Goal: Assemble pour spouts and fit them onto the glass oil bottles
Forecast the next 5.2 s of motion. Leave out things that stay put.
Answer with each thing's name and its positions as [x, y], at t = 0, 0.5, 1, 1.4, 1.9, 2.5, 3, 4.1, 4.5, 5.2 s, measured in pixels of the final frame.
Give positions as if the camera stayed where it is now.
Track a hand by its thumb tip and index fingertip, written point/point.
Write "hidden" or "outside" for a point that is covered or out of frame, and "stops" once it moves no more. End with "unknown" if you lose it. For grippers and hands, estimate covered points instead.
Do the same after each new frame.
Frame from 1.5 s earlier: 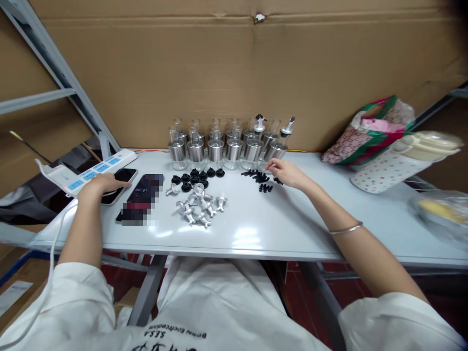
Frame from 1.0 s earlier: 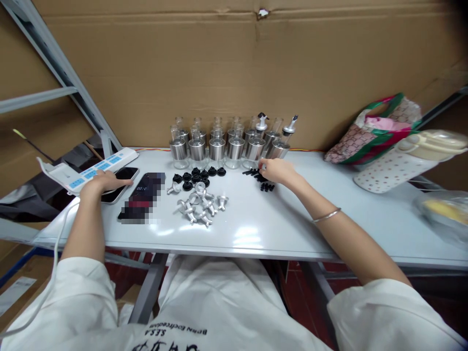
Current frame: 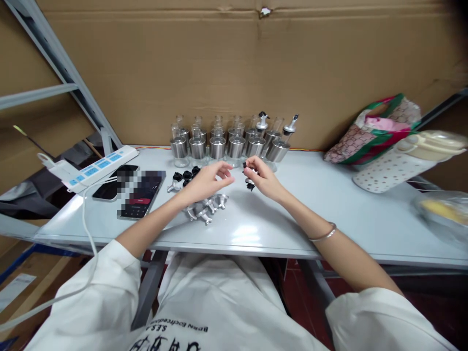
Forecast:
silver pour spout with black stopper: [249, 173] [242, 187] [235, 187] [234, 185] [235, 185] [234, 184] [233, 184] stops
black spout lever cap: [245, 166] [240, 170] [247, 167] [243, 175] [244, 174] [242, 176] [239, 178] stops
left hand: [235, 180]/[234, 172] [249, 191]/[244, 189] [242, 180]/[237, 189] [239, 175]/[235, 185] [242, 178]/[235, 188] [241, 179]/[233, 187] [239, 178]/[232, 187] [244, 185]/[234, 194] [244, 185]/[233, 192] [240, 188]/[230, 192]
right hand: [243, 169]/[246, 169] [241, 174]/[242, 173] [248, 170]/[247, 170] [244, 178]/[248, 182] [247, 176]/[250, 181] [244, 181]/[247, 183] [237, 188]/[243, 187] [241, 190]/[244, 197] [239, 190]/[245, 182] [239, 186]/[236, 178]

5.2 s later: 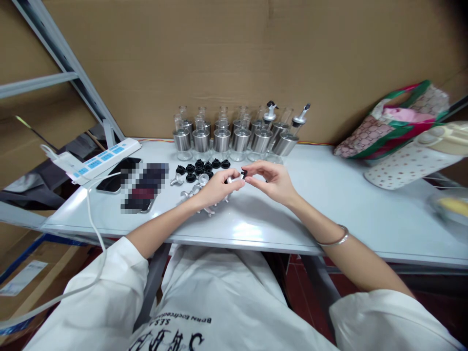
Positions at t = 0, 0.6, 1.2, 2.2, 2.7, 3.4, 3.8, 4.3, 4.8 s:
silver pour spout with black stopper: [235, 178] [235, 179] [235, 179] [238, 184] [238, 184] [237, 186] [239, 184] [238, 189] [240, 181]
black spout lever cap: [244, 174] [246, 175] [247, 176] [247, 183] [248, 185] [248, 185] [251, 183] [250, 189] [252, 184]
left hand: [246, 181]/[235, 185] [247, 182]/[237, 186] [247, 183]/[239, 188] [251, 179]/[241, 190] [252, 188]/[243, 194] [251, 198]/[239, 183] [247, 190]/[241, 188] [246, 199]/[240, 193] [252, 193]/[239, 183]
right hand: [245, 180]/[242, 171] [247, 180]/[247, 173] [249, 180]/[249, 173] [248, 188]/[249, 178] [249, 192]/[252, 183] [247, 190]/[245, 181] [248, 192]/[247, 182] [251, 198]/[253, 189] [253, 189]/[259, 182]

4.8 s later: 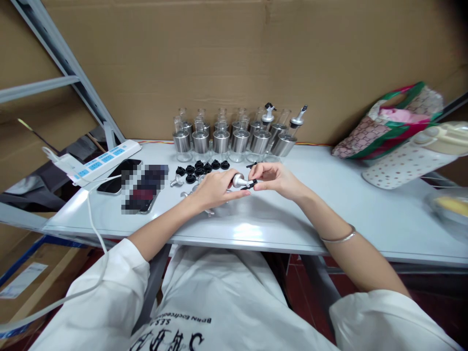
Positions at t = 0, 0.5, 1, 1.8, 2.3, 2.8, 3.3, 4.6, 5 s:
silver pour spout with black stopper: [239, 181] [238, 181] [237, 181] [237, 181] [240, 180] [247, 178] [251, 172] [235, 139] [256, 131]
black spout lever cap: [251, 184] [249, 185] [246, 185] [247, 184] [250, 184] [258, 176] [261, 168] hidden hidden
glass oil bottle with steel sleeve: [239, 141] [239, 141] [239, 141] [239, 141] [239, 141] [239, 141] [239, 141] [238, 144] [252, 145]
left hand: [251, 193]/[238, 184] [245, 188]/[231, 188] [244, 190]/[232, 189] [237, 193]/[230, 185] [235, 184]/[233, 182] [240, 183]/[236, 185] [237, 179]/[235, 181] [231, 174]/[230, 178] [235, 177]/[229, 156]
right hand: [251, 190]/[257, 183] [245, 189]/[251, 190] [245, 181]/[257, 191] [247, 185]/[256, 194] [253, 182]/[255, 192] [263, 168]/[267, 183] [265, 163]/[267, 180] [234, 128]/[236, 136] [269, 112]/[261, 131]

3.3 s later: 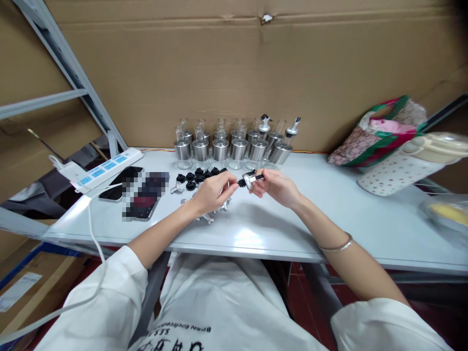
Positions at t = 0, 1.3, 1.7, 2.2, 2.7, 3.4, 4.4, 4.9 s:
silver pour spout with black stopper: [249, 180] [234, 148] [253, 141] [253, 190] [266, 172] [260, 169] [260, 177] [259, 180]
black spout lever cap: [258, 176] hidden hidden hidden [269, 162] [259, 156] [255, 163] [254, 167]
glass oil bottle with steel sleeve: [238, 149] [236, 153] [249, 155] [257, 202] [246, 202] [246, 205] stops
left hand: [236, 187]/[234, 189] [230, 182]/[229, 186] [234, 184]/[228, 165] [254, 201]/[245, 168] [247, 194]/[246, 177] [249, 196]/[244, 178] [250, 197]/[251, 174] [249, 198]/[251, 180]
right hand: [262, 172]/[265, 187] [233, 138]/[235, 145] [264, 125]/[257, 141] [264, 175]/[260, 189] [286, 155]/[273, 171] [262, 145]/[277, 169] [260, 155]/[276, 172] [260, 164]/[277, 178]

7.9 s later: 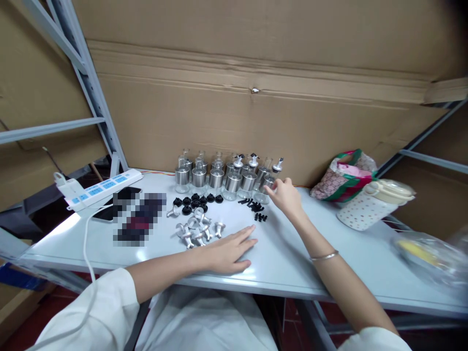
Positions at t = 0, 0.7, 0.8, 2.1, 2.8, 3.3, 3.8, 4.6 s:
silver pour spout shell: [219, 229] [219, 229] [219, 229] [244, 219] [248, 232] [248, 230] [246, 228] [245, 227]
small black spout insert: hidden hidden hidden hidden [267, 218] [267, 218] [267, 217] [253, 218]
left hand: [249, 266]/[257, 242] [249, 265]/[260, 241] [249, 264]/[260, 246] [247, 237]/[243, 226] [253, 248]/[245, 234] [249, 245]/[251, 232] [249, 243]/[253, 232] [246, 242]/[250, 230]
right hand: [265, 187]/[271, 191] [254, 195]/[253, 197] [238, 210]/[237, 212] [246, 220]/[242, 214] [258, 208]/[259, 211] [270, 217]/[266, 216] [272, 217]/[268, 218] [253, 223]/[250, 219]

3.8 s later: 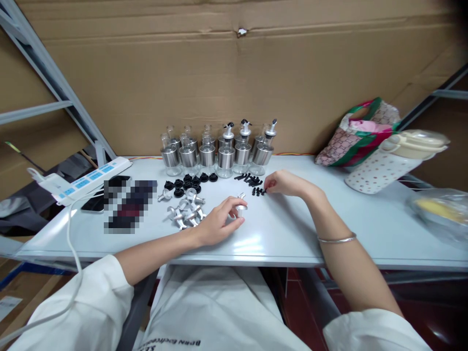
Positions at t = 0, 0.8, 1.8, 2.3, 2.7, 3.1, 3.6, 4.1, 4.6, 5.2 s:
silver pour spout shell: [240, 205] [238, 204] [239, 206] [240, 202] [236, 201] [232, 194] [238, 184] [242, 178] [245, 174] [241, 185]
small black spout insert: [264, 191] [243, 193] [244, 197] [243, 195] [242, 199] hidden hidden hidden hidden hidden
black ribbed stopper: hidden hidden hidden hidden hidden hidden [195, 182] [198, 182] [212, 176] [234, 201]
left hand: [242, 220]/[246, 208] [239, 219]/[244, 207] [237, 220]/[246, 212] [234, 217]/[243, 212] [228, 217]/[240, 212] [227, 206]/[232, 188] [195, 180]/[198, 177] [196, 181]/[198, 182] [206, 177]/[207, 178] [228, 207]/[225, 207]
right hand: [270, 190]/[267, 192] [245, 199]/[243, 195] [246, 205]/[248, 199] [240, 196]/[249, 200] [238, 200]/[248, 201] [241, 188]/[236, 190] [245, 182]/[245, 182] [251, 175]/[252, 176] [255, 168]/[255, 173] [249, 185]/[248, 183]

